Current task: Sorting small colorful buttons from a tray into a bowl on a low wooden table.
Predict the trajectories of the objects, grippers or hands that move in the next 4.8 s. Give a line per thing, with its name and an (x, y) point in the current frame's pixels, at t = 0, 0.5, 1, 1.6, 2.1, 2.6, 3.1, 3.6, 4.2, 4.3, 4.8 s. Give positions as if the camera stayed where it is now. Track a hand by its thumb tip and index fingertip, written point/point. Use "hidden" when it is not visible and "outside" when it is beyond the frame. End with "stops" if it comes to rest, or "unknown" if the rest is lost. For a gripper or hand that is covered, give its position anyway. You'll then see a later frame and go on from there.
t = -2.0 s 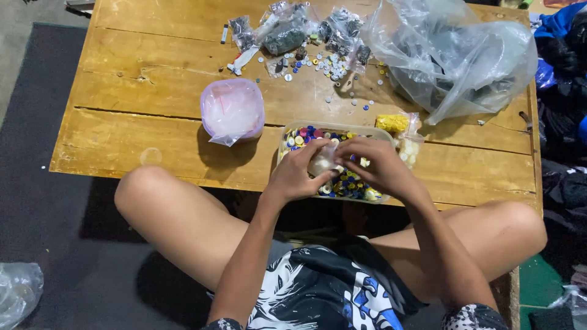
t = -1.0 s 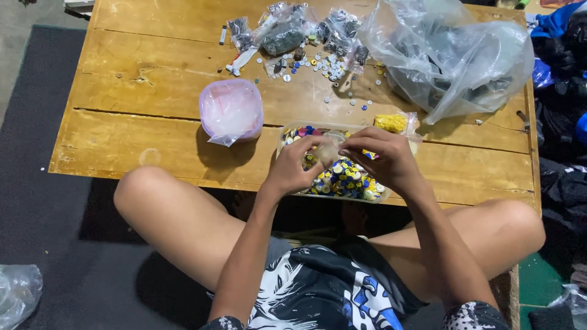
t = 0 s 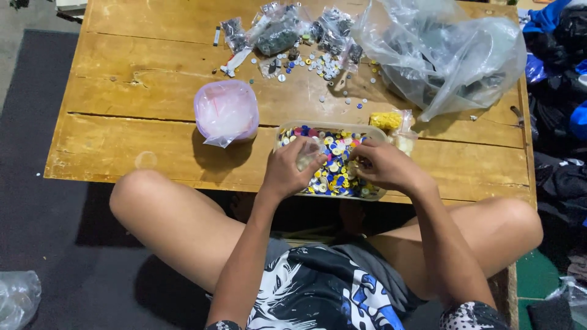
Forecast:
small clear plastic bag of pale buttons: (308, 154) (318, 161) (309, 152) (308, 151) (310, 152) (312, 155) (310, 152) (310, 153) (314, 153) (315, 154) (309, 152)
right hand: (355, 171)/(351, 160) (343, 152)/(337, 145) (350, 146)/(345, 139) (348, 149)/(341, 143) (351, 147)/(346, 141) (348, 163)/(340, 153) (346, 150)/(336, 144) (352, 164)/(347, 159) (356, 151)/(348, 135) (351, 151)/(344, 137) (342, 138)/(332, 131)

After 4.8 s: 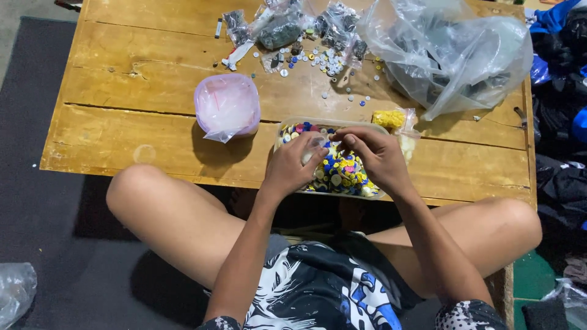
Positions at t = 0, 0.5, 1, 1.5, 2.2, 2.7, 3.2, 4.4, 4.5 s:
small clear plastic bag of pale buttons: (312, 150) (306, 145) (319, 155) (297, 145) (317, 154) (310, 150) stops
left hand: (327, 153)/(323, 137) (322, 144)/(316, 133) (329, 165)/(329, 143) (315, 143)/(308, 136) (329, 164)/(324, 145) (326, 153)/(321, 145) stops
right hand: (346, 137)/(336, 129) (326, 157)/(320, 147) (331, 150)/(329, 135) (319, 170)/(316, 163) (349, 145)/(346, 136) (339, 137)/(333, 136) (330, 163)/(323, 153) (352, 147)/(343, 137) (353, 149)/(343, 140)

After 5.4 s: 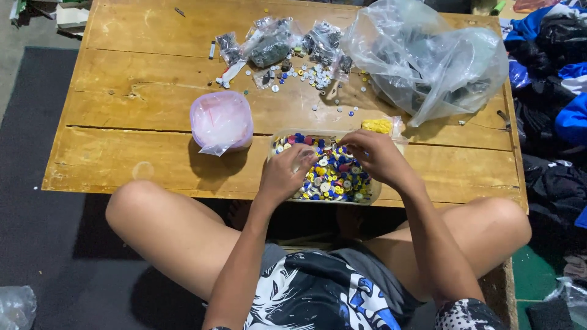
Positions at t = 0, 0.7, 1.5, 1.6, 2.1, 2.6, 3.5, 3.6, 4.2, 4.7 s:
small clear plastic bag of pale buttons: (302, 160) (305, 162) (293, 157) (293, 157) (296, 158) (298, 158) (299, 161) (301, 161) (311, 165) (289, 153)
left hand: (316, 158)/(314, 153) (317, 163)/(313, 155) (308, 151)/(305, 148) (310, 152)/(304, 147) (314, 155)/(308, 149) (315, 155)/(309, 151) (315, 158)/(309, 152) (317, 160)/(311, 154) (321, 176)/(316, 159) (305, 150)/(300, 146)
right hand: (349, 148)/(338, 141) (358, 162)/(351, 158) (344, 159)/(336, 152) (339, 172)/(333, 162) (338, 152)/(332, 147) (334, 166)/(329, 159) (335, 167)/(334, 160) (337, 165)/(337, 155) (330, 158)/(327, 148) (313, 171)/(310, 163)

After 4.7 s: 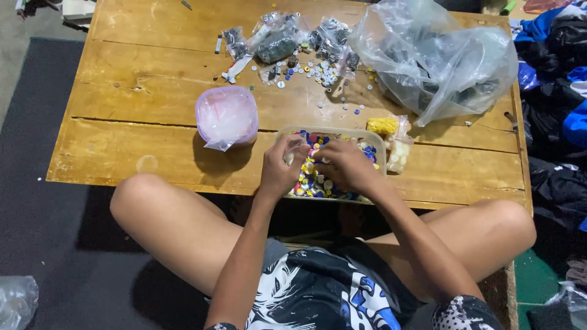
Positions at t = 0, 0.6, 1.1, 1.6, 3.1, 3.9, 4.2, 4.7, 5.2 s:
small clear plastic bag of pale buttons: (293, 149) (301, 156) (306, 158) (299, 156) (283, 147) (308, 157) (313, 161) (305, 155) (296, 152)
left hand: (310, 147)/(305, 143) (319, 154)/(312, 150) (321, 160)/(317, 152) (317, 152)/(310, 148) (296, 139)/(294, 141) (322, 158)/(314, 151) (322, 171)/(318, 154) (321, 157)/(314, 150) (315, 148)/(305, 145)
right hand: (317, 169)/(314, 160) (329, 161)/(328, 153) (334, 143)/(327, 133) (329, 148)/(325, 145) (316, 164)/(311, 158) (339, 143)/(331, 135) (328, 158)/(318, 149) (333, 167)/(328, 156) (328, 175)/(326, 170)

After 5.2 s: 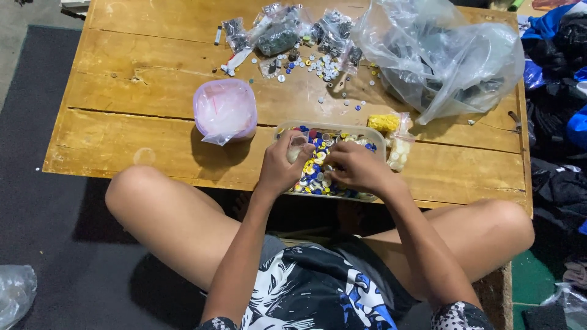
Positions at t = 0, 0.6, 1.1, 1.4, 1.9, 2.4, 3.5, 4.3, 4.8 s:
small clear plastic bag of pale buttons: (295, 149) (298, 150) (301, 150) (306, 154) (310, 158) (305, 154) stops
left hand: (314, 145)/(305, 142) (317, 147)/(307, 142) (320, 150)/(310, 143) (321, 155)/(313, 149) (320, 168)/(319, 152) (321, 155)/(315, 148) (320, 152)/(310, 146) (321, 154)/(309, 148) (321, 157)/(311, 148)
right hand: (327, 173)/(326, 168) (349, 153)/(345, 145) (345, 152)/(340, 147) (333, 148)/(326, 140) (326, 154)/(320, 149) (329, 149)/(325, 135) (338, 146)/(328, 140) (339, 150)/(327, 147) (332, 178)/(328, 168)

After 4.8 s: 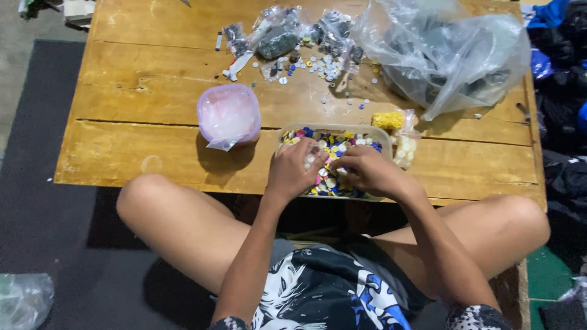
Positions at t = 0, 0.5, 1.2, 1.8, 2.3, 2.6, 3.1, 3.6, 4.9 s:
small clear plastic bag of pale buttons: (311, 158) (320, 163) (306, 154) (295, 150) (296, 151) (297, 151) (301, 154) (313, 159) (308, 157)
left hand: (327, 159)/(317, 150) (328, 168)/(324, 156) (322, 150)/(317, 146) (310, 143)/(306, 143) (312, 143)/(309, 141) (314, 145)/(309, 142) (318, 147)/(311, 144) (325, 168)/(319, 155) (325, 156)/(316, 153)
right hand: (339, 179)/(335, 169) (339, 154)/(338, 143) (340, 142)/(336, 137) (325, 166)/(324, 160) (352, 147)/(339, 140) (339, 153)/(336, 148) (326, 154)/(324, 147) (324, 152)/(319, 148) (317, 160)/(321, 151)

